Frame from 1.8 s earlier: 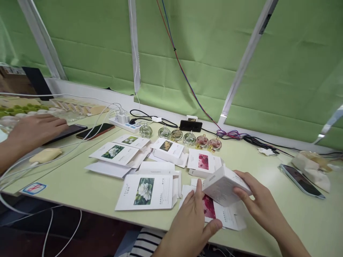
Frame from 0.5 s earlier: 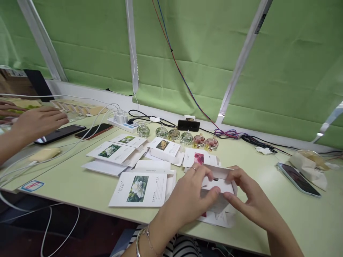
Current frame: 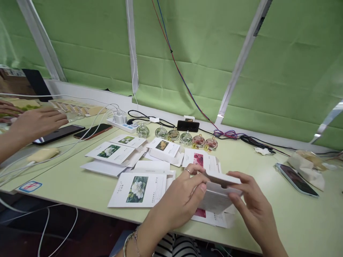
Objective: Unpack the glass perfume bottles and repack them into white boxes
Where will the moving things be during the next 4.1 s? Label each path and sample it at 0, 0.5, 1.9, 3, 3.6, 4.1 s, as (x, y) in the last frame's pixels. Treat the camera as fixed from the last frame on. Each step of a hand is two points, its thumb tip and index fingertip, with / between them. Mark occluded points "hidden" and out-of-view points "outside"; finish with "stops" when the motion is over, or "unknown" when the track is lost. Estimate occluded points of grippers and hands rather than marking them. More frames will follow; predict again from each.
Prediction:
white perfume box with green picture: (219, 193) (215, 194) (212, 183) (260, 166) (248, 167) (248, 167)
round greenish glass perfume bottle: hidden (219, 192) (256, 172) (243, 193) stops
small clear bottle cap: hidden (220, 189) hidden hidden (255, 183) (256, 183)
flattened white box with red rose picture: (206, 215) (206, 215) (206, 215) (206, 215) (200, 190) (203, 181)
left hand: (204, 182)/(214, 185) (208, 200)/(206, 175) (204, 196)/(192, 165) (210, 209)/(204, 175) (216, 202)/(221, 188) (248, 214)/(239, 182)
right hand: (231, 193)/(226, 189) (238, 203)/(227, 199) (268, 151)/(268, 160) (256, 177)/(256, 166) (259, 173)/(261, 169) (244, 184)/(251, 184)

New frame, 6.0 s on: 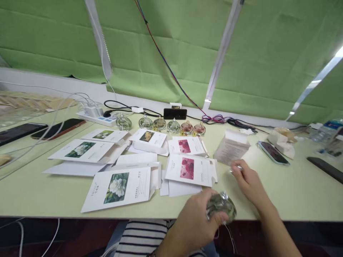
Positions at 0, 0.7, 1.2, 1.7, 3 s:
round greenish glass perfume bottle: (221, 208) (223, 204) (221, 205) (219, 209) (214, 205)
small clear bottle cap: (235, 169) (229, 172) stops
left hand: (226, 218)/(222, 205) (225, 208)/(222, 197) (225, 210)/(221, 198) (223, 213)/(221, 201) (223, 218)/(218, 205)
right hand: (236, 167)/(235, 170) (248, 190)/(246, 184) unknown

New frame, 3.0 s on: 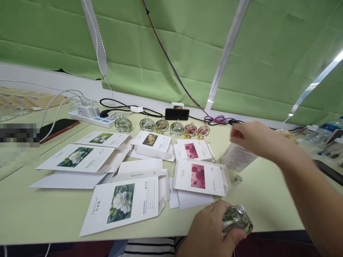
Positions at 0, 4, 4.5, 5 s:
round greenish glass perfume bottle: (236, 221) (215, 134) stops
small clear bottle cap: (237, 180) (207, 139) hidden hidden
right hand: (229, 143)/(232, 144) (207, 141)/(205, 137) (208, 141)/(209, 142) (241, 152)/(237, 143)

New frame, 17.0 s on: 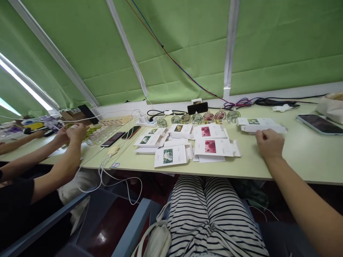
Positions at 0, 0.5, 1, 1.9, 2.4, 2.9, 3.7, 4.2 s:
round pale green glass perfume bottle: (162, 123) (162, 123) (159, 109) (216, 159) (216, 161) (157, 114) (165, 120) (165, 120)
right hand: (258, 133)/(263, 140) (255, 130)/(256, 139) (254, 129)/(254, 138) (235, 158)/(234, 156) (228, 162)/(225, 155) (234, 156)/(230, 152) (236, 151)/(231, 153) (233, 152)/(229, 155)

